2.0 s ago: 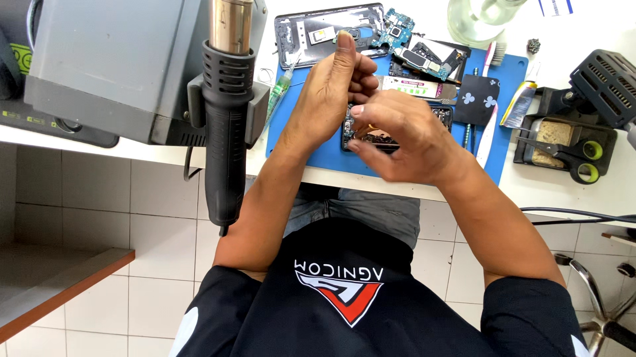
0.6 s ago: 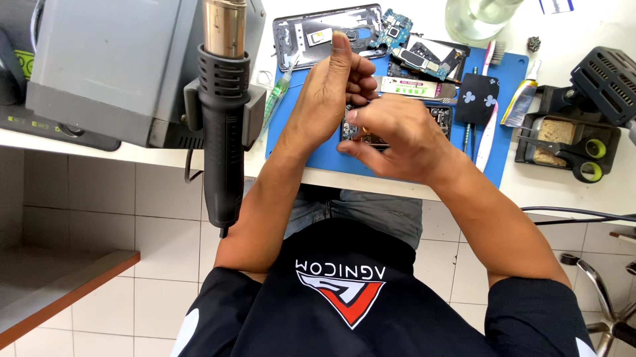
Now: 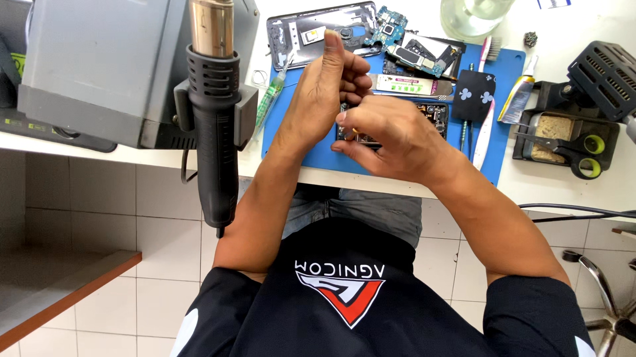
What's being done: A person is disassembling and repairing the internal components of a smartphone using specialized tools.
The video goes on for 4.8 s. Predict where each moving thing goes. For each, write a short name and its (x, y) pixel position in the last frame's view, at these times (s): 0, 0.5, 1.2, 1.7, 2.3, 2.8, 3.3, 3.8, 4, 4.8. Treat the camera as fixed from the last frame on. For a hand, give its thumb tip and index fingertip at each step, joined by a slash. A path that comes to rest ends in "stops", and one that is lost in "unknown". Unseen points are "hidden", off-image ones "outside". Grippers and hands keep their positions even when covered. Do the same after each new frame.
gold precision screwdriver: (353, 132) (354, 138) (363, 130) (364, 143) (393, 138) (428, 48) (354, 78) (344, 80) (373, 78) (373, 78)
black phone chassis with copper plate: (392, 126) (392, 126) (392, 126) (392, 126) (392, 126) (392, 126) (392, 126) (392, 126) (392, 126) (403, 131)
blue phone motherboard: (397, 40) (397, 40) (397, 40) (397, 40) (397, 40) (397, 40) (397, 40) (397, 40) (397, 40) (416, 33)
left hand: (329, 38)/(369, 78) (332, 40)/(370, 79) (335, 40)/(368, 81) (336, 41)/(368, 81) (334, 44)/(363, 78) (277, 51)/(325, 63) (276, 67)/(322, 79) (268, 66)/(313, 76) (282, 59)/(332, 65) (401, 126)/(376, 116)
right hand: (337, 141)/(342, 127) (340, 141)/(339, 128) (337, 147)/(342, 108) (338, 143)/(340, 118) (353, 139)/(393, 80) (427, 60)/(435, 38) (374, 72)/(381, 80) (354, 92)/(369, 88) (398, 70)/(401, 60) (425, 74)/(435, 60)

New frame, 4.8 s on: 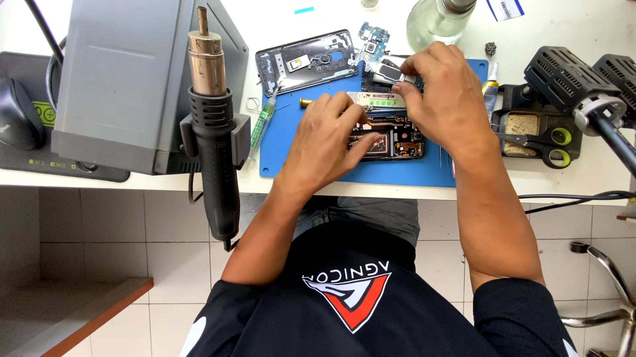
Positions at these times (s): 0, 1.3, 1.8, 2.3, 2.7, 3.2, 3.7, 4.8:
black phone chassis with copper plate: (380, 139) (380, 135) (378, 136) (388, 138) (364, 64) (337, 54) (342, 58) (352, 61)
blue phone motherboard: (381, 55) (438, 34) (434, 38) (442, 31) outside (340, 47) (331, 45) (338, 39)
left hand: (380, 134)/(357, 127) (376, 165)/(362, 111) (367, 169)/(355, 112) (377, 129)/(371, 133) (346, 73)/(353, 65) (340, 73)/(335, 42) (343, 81)/(334, 48) (341, 85)/(341, 54)
right hand: (399, 86)/(406, 73) (429, 68)/(442, 61) (426, 66)/(440, 61) (427, 67)/(442, 55) (438, 53)/(453, 30) (362, 98)/(368, 75) (355, 94)/(359, 71) (354, 96)/(357, 67)

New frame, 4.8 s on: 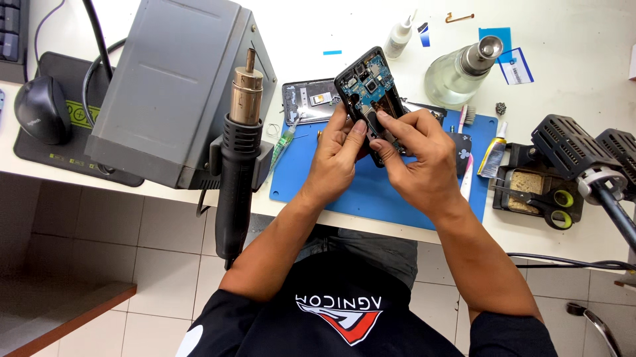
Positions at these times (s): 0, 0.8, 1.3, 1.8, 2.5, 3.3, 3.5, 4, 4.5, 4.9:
black phone chassis with copper plate: (374, 105) (380, 110) (377, 112) (377, 114) (380, 116) (366, 112) (363, 110) (356, 104) (357, 106) (346, 105)
blue phone motherboard: (370, 91) (372, 88) (371, 90) (371, 92) (373, 94) (356, 88) (353, 86) (341, 82) (342, 82) (326, 79)
left hand: (360, 125)/(363, 97) (364, 127)/(369, 100) (363, 125)/(370, 99) (366, 126)/(372, 100) (366, 128)/(372, 102) (356, 118)/(352, 90) (355, 117)/(353, 88) (350, 113)/(352, 104) (353, 115)/(350, 98) (334, 115)/(303, 99)
right hand: (373, 137)/(379, 112) (373, 136)/(379, 112) (377, 138)/(378, 110) (383, 134)/(376, 111) (377, 136)/(379, 120) (393, 148)/(389, 149) (390, 152)/(386, 154) (374, 167)/(374, 154) (376, 148)/(382, 138) (449, 119)/(449, 108)

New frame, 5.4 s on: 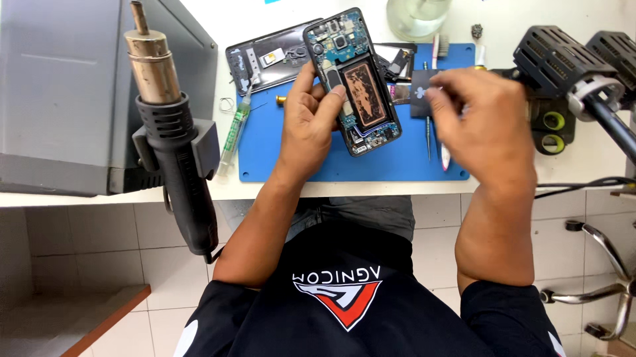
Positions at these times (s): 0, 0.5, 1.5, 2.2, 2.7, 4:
black phone chassis with copper plate: (352, 82) (384, 74) (325, 34) (305, 29) stops
blue phone motherboard: (338, 47) (369, 37) outside (270, 2) stops
green patterned tweezers: (429, 129) (450, 113) (518, 62) (413, 102) (407, 106) (415, 104)
left hand: (339, 89)/(336, 56) (371, 79)/(369, 46) (309, 47)/(299, 12) (294, 41)/(272, 4) (295, 42)/(279, 9) (294, 44)/(275, 12)
right hand: (433, 88)/(430, 77) (419, 135)/(432, 121) (450, 113)/(441, 73) (366, 102)/(380, 75) (362, 94)/(370, 87) (370, 90)/(378, 88)

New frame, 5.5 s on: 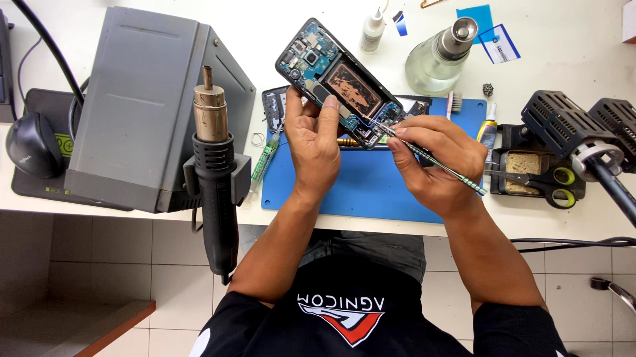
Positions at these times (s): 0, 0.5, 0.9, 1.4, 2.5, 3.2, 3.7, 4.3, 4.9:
black phone chassis with copper plate: (340, 83) (360, 93) (368, 103) (392, 134) (376, 142) stops
blue phone motherboard: (312, 60) (342, 67) (355, 74) (392, 103) (375, 109) (377, 111) stops
green patterned tweezers: (429, 158) (456, 148) (490, 141) (467, 92) (438, 104) stops
left hand: (328, 97)/(316, 69) (352, 101)/(351, 80) (349, 103)/(354, 90) (383, 119)/(395, 113) (374, 105)/(381, 116) (391, 121)/(385, 108) (386, 118)/(376, 95) (384, 119)/(375, 87) (385, 125)/(373, 85)
right hand: (391, 137)/(396, 137) (405, 130)/(416, 123) (448, 123)/(427, 113) (419, 94)/(409, 105) (385, 127)/(381, 110) (390, 129)/(384, 106) (393, 126)/(387, 99) (398, 121)/(391, 101) (400, 128)/(390, 105)

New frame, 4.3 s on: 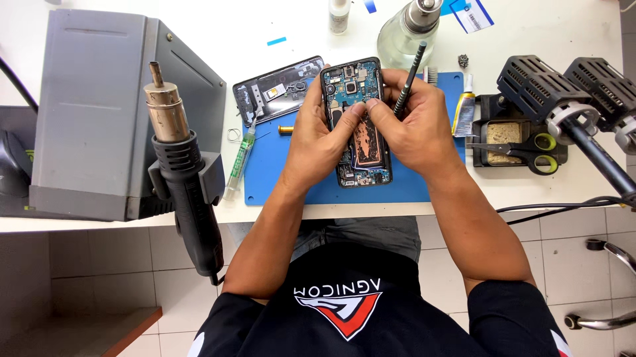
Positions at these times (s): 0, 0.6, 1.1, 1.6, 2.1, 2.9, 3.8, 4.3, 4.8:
black phone chassis with copper plate: (357, 122) (355, 126) (349, 124) (348, 128) (349, 129) (348, 130) (345, 129) (357, 133) (352, 129)
green patterned tweezers: (409, 81) (411, 78) (478, 76) (448, 97) (448, 90) (453, 87) (478, 83) (414, 67) (423, 62)
left hand: (357, 101)/(344, 68) (358, 107)/(343, 66) (349, 103)/(337, 71) (351, 105)/(347, 77) (350, 105)/(340, 71) (350, 106)/(335, 68) (331, 94)/(335, 78) (346, 103)/(349, 96) (345, 100)/(344, 92)
right hand: (371, 101)/(361, 81) (373, 108)/(362, 86) (461, 74)/(419, 65) (402, 88)/(402, 85) (402, 78)/(402, 82) (411, 78)/(406, 80) (449, 69)/(423, 82) (373, 85)/(376, 83) (381, 85)/(370, 75)

